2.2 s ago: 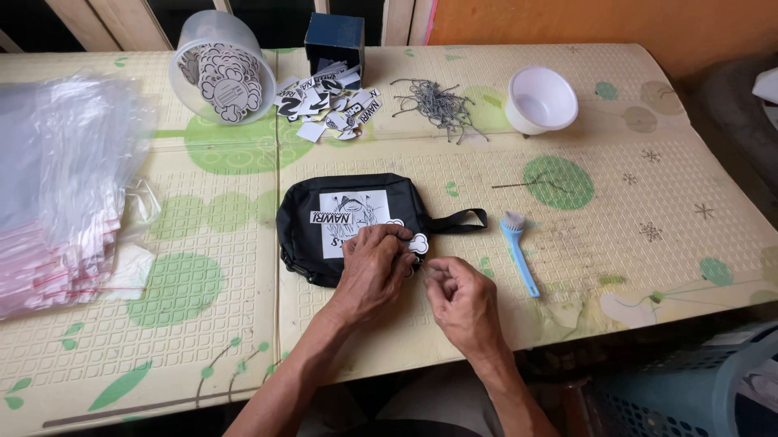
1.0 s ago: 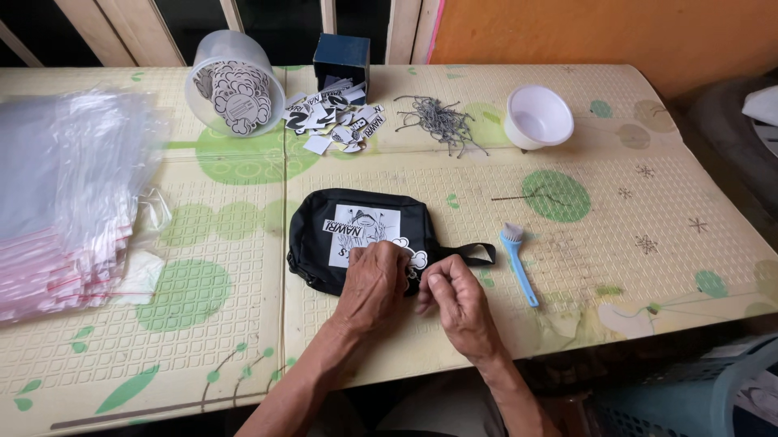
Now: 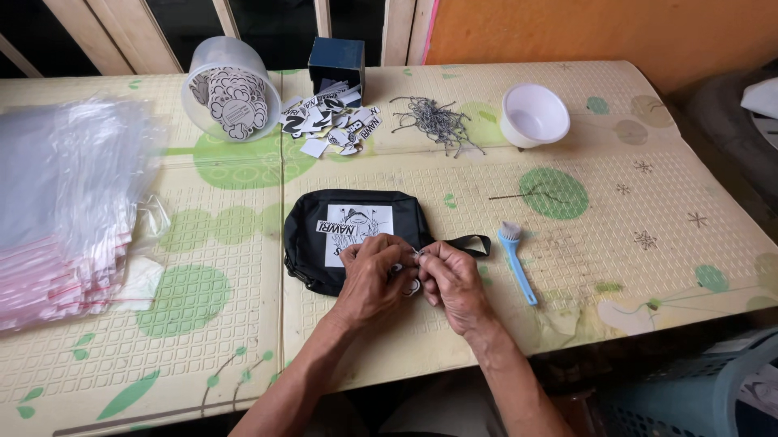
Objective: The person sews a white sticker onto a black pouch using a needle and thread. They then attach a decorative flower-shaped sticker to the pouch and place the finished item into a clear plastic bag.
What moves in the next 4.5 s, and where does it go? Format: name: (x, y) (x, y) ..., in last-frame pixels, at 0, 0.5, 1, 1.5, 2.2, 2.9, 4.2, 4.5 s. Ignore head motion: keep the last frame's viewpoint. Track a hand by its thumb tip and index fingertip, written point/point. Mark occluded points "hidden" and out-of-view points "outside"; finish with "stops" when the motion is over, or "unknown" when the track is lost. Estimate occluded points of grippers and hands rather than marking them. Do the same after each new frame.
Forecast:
right hand: (421, 258)/(416, 262) (423, 255)/(418, 256) (447, 257)/(440, 254) (422, 273)/(414, 276) (425, 265)/(423, 266) (426, 267)/(421, 268) (424, 263)/(416, 269) (420, 267)/(415, 271)

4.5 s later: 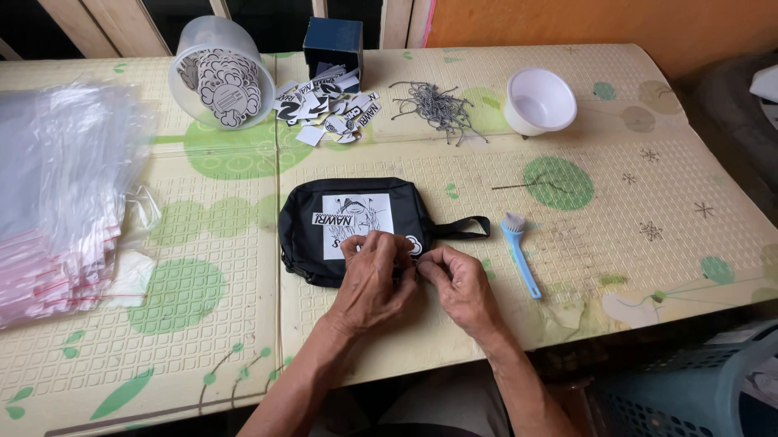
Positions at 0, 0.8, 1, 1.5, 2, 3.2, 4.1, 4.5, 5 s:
left hand: (411, 274)/(410, 254) (391, 255)/(399, 240) (391, 255)/(398, 241) (388, 253)/(397, 245) (370, 242)/(363, 228) (327, 257)/(312, 223) (337, 258)/(334, 232) (338, 260)/(313, 221) (342, 263)/(293, 224)
right hand: (423, 260)/(417, 265) (429, 263)/(428, 267) (430, 264)/(429, 268) (428, 267)/(427, 273) (407, 281)/(419, 255) (385, 271)/(401, 241) (382, 270)/(403, 241) (381, 271)/(405, 234) (379, 274)/(402, 234)

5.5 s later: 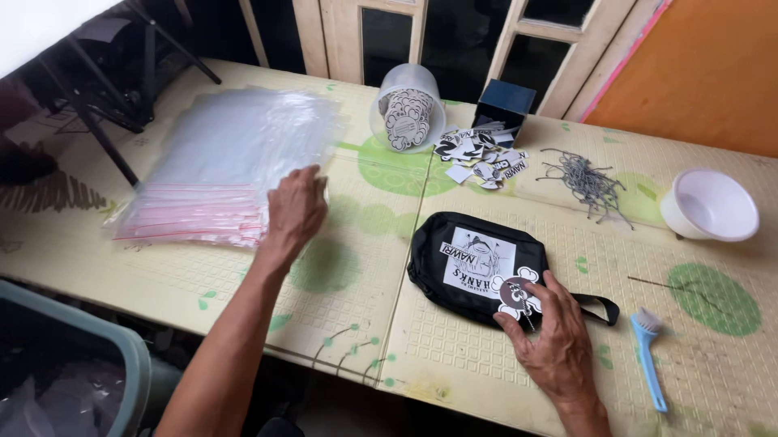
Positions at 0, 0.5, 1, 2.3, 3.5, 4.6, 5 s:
clear plastic zip bag: (229, 152) (226, 153) (228, 152) (229, 92) (321, 214) (329, 238) (331, 237)
left hand: (322, 176)/(320, 170) (218, 192)/(233, 187) (259, 181)/(246, 185) (243, 121)/(250, 134) (348, 276)/(321, 301) (388, 262)/(390, 249) (391, 261)/(400, 257)
right hand: (497, 320)/(530, 285) (498, 319)/(529, 285) (497, 319)/(528, 286) (497, 319)/(530, 285) (491, 330)/(534, 280) (410, 321)/(427, 286) (447, 293)/(448, 285)

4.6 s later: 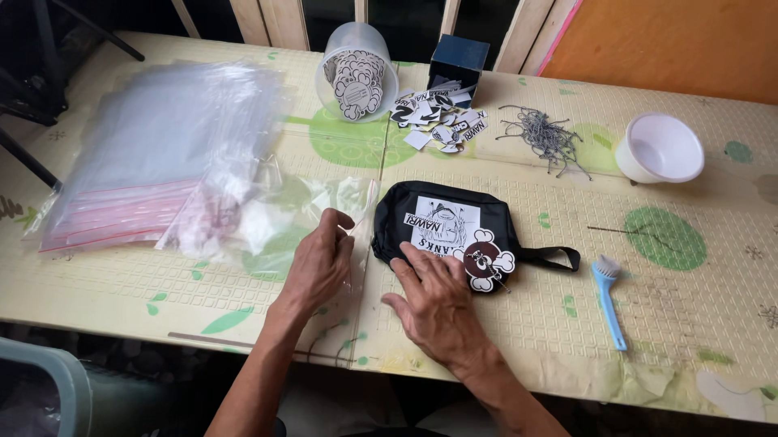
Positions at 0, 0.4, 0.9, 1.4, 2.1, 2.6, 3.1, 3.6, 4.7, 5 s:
black pouch with wrist strap: (444, 234) (451, 236) (468, 238) (469, 263) (450, 245) (445, 248) (422, 246) stops
flower-like skull and crossbones tag with string: (484, 260) (495, 260) (519, 266) (528, 278) (492, 276) (484, 277) (456, 273) (448, 288) (455, 284) (453, 279)
white square illustrated thanks sticker: (446, 228) (452, 231) (470, 237) (472, 261) (448, 242) (445, 243) (422, 241) (417, 240) (424, 243) (423, 242)
small NAWRI sticker: (424, 225) (430, 225) (449, 234) (447, 262) (426, 238) (417, 236) (403, 235) stops
clear plastic zip bag: (289, 222) (290, 221) (314, 213) (336, 218) (328, 220) (326, 221) (316, 217) (295, 218) (301, 226) (301, 225)
left hand: (349, 242)/(350, 227) (353, 240)/(362, 234) (388, 249)/(397, 232) (394, 240)/(403, 227) (413, 239)/(420, 232) (403, 240)/(408, 223) (403, 238)/(410, 223) (370, 288)/(388, 186) (391, 299)/(402, 191) (391, 298)/(406, 189)
right hand: (378, 299)/(392, 262) (414, 266)/(414, 257) (444, 277)/(431, 266) (473, 307)/(433, 296) (415, 278)/(407, 271) (532, 258)/(537, 255) (489, 257)/(492, 244) (492, 276)/(492, 244) (451, 324)/(468, 273) (472, 288)/(466, 260)

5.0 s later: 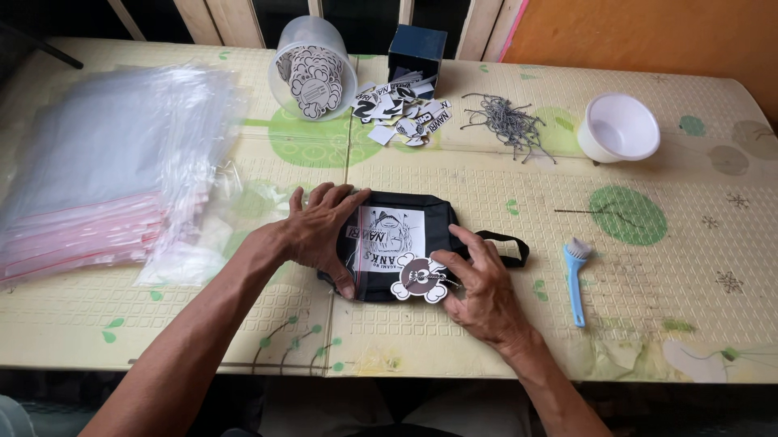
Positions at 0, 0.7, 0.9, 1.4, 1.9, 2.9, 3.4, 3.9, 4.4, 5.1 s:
black pouch with wrist strap: (388, 246) (399, 247) (391, 251) (391, 250) (392, 252) (404, 249) (400, 250) stops
flower-like skull and crossbones tag with string: (421, 277) (434, 288) (430, 292) (430, 293) (438, 285) (440, 277) (433, 286) (427, 273) stops
white square illustrated thanks sticker: (390, 240) (400, 241) (393, 245) (393, 246) (396, 249) (407, 243) (402, 244) stops
clear plastic zip bag: (258, 235) (276, 235) (267, 239) (269, 240) (284, 242) (297, 240) stops
left hand: (359, 303)/(368, 188) (386, 236)/(373, 176) (371, 202)/(372, 195) (375, 202)/(376, 199) (394, 199)/(399, 189) (397, 247)/(384, 232) (393, 247)/(384, 242) (386, 252)/(378, 246) (395, 265)/(377, 252) (390, 282)/(381, 269)
right hand: (441, 283)/(433, 256) (445, 287)/(464, 245) (447, 284)/(478, 238) (444, 285)/(459, 229) (443, 269)/(452, 224) (457, 267)/(463, 242) (439, 312)/(431, 271) (417, 300)/(433, 262) (413, 309)/(436, 260) (427, 297)/(436, 263)

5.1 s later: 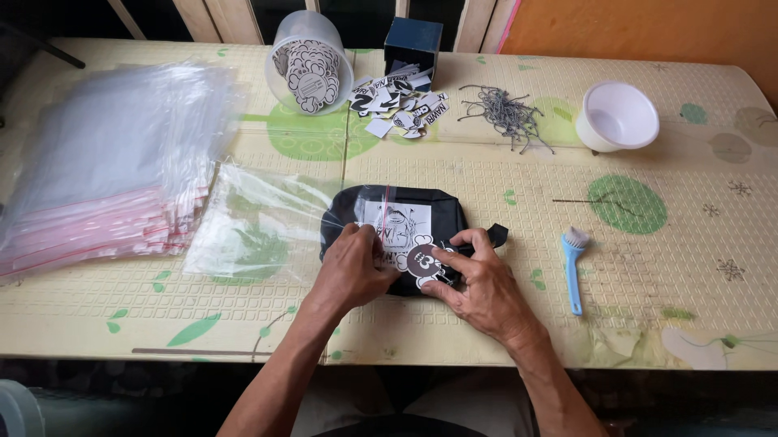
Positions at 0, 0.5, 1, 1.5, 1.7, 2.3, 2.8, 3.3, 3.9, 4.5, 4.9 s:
black pouch with wrist strap: (394, 240) (394, 238) (390, 236) (383, 237) (381, 236) (393, 244) (382, 246) (378, 241) (374, 239) (363, 229) (360, 229)
flower-like skull and crossbones tag with string: (424, 261) (426, 257) (426, 255) (418, 263) (421, 261) (430, 269) (415, 271) (411, 273) (402, 268) (400, 259) (396, 259)
white square illustrated thanks sticker: (396, 234) (397, 233) (390, 232) (384, 232) (383, 230) (394, 242) (380, 244) (377, 240) (367, 235) (361, 228) (360, 226)
small NAWRI sticker: hidden hidden (365, 227) (357, 231) (356, 232) (368, 243) (358, 249) (351, 245) (342, 238) (339, 230) (337, 230)
clear plastic zip bag: (289, 228) (290, 227) (284, 234) (288, 240) (287, 243) (300, 246) (301, 238) (309, 234) (305, 225) (296, 220) (297, 218)
left hand: (386, 271)/(377, 259) (379, 258)/(381, 245) (383, 252)/(382, 241) (386, 253)/(383, 237) (396, 254)/(398, 235) (391, 178)/(380, 201) (398, 182)/(388, 201) (405, 184)/(400, 195) (415, 182)/(415, 181) (400, 270)/(381, 265) (383, 264)/(387, 263)
right hand: (424, 286)/(432, 252) (422, 283)/(436, 245) (444, 253)/(477, 219) (431, 252)/(452, 212) (434, 251)/(450, 209) (441, 259)/(460, 213) (425, 259)/(451, 223) (430, 234)/(449, 222) (423, 232)/(433, 222) (414, 292)/(420, 239) (413, 275)/(417, 244)

